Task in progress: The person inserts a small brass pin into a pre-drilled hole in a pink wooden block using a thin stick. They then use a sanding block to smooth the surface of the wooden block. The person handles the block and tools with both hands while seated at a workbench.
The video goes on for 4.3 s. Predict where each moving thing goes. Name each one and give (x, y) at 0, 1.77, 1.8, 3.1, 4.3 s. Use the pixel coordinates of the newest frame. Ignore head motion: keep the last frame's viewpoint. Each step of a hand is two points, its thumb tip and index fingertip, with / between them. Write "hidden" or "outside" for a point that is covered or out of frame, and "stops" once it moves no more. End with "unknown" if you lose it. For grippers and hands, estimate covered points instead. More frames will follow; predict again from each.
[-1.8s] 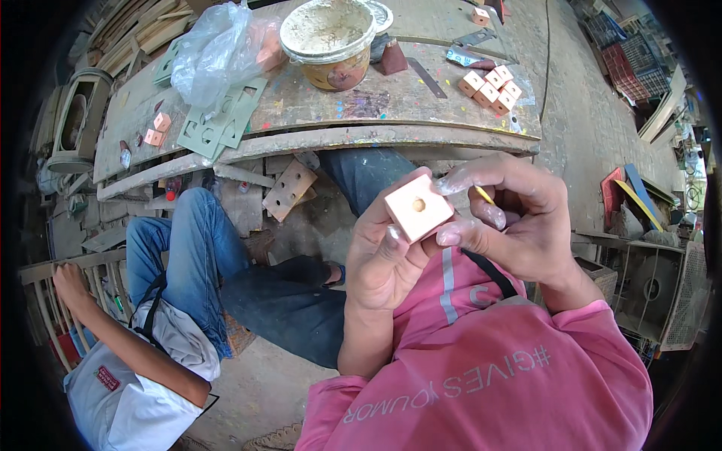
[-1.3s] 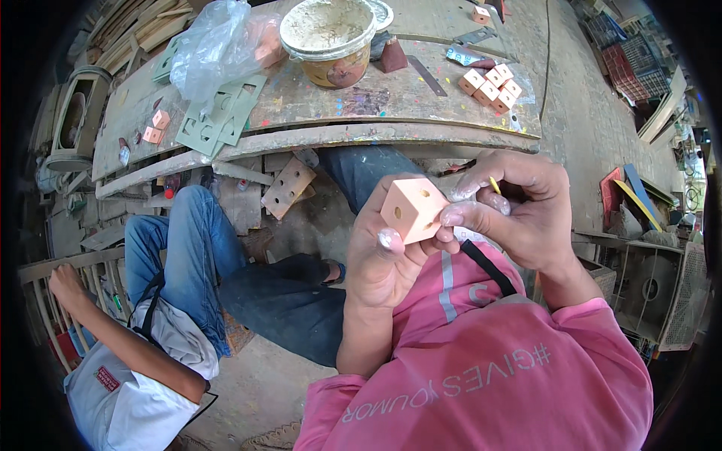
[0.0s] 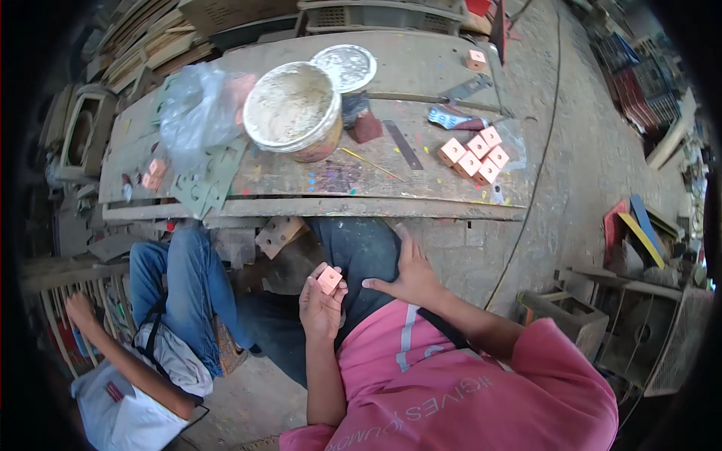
pink wooden block with drilled holes: (329, 280) (296, 361) (296, 362) (303, 378) (294, 385)
yellow sandpaper piece: hidden (335, 374) (335, 375) (325, 394) (286, 343)
left hand: (310, 277)/(323, 262) (306, 375)/(287, 345) (305, 376)/(286, 345) (311, 394)/(294, 357) (295, 407)/(285, 358)
right hand: (370, 278)/(399, 234) (333, 366)/(318, 368) (335, 369)/(322, 371) (321, 373)/(308, 380) (281, 346)/(266, 330)

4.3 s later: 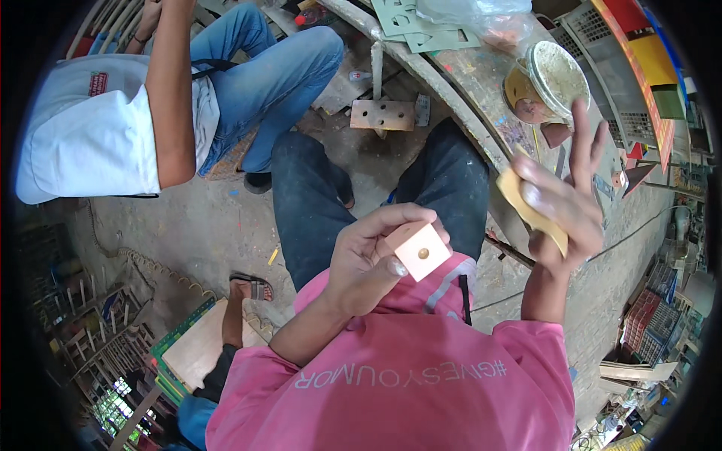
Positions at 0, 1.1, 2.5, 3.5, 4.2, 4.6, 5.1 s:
pink wooden block with drilled holes: (419, 249) (412, 244) (417, 251) (411, 243) (419, 240) (438, 239) (417, 237)
yellow sandpaper piece: (530, 207) (461, 248) (447, 278) (441, 279) (460, 234) (521, 223) (442, 267)
left hand: (401, 274)/(426, 215) (402, 255)/(425, 205) (422, 274)/(443, 221) (419, 267)/(423, 203) (427, 286)/(412, 212) (424, 271)/(426, 184) (426, 263)/(408, 202)
right hand: (518, 205)/(502, 180) (458, 257)/(456, 251) (470, 260)/(457, 275) (462, 280)/(447, 285) (480, 217)/(464, 206) (500, 235)/(505, 210) (446, 276)/(444, 261)

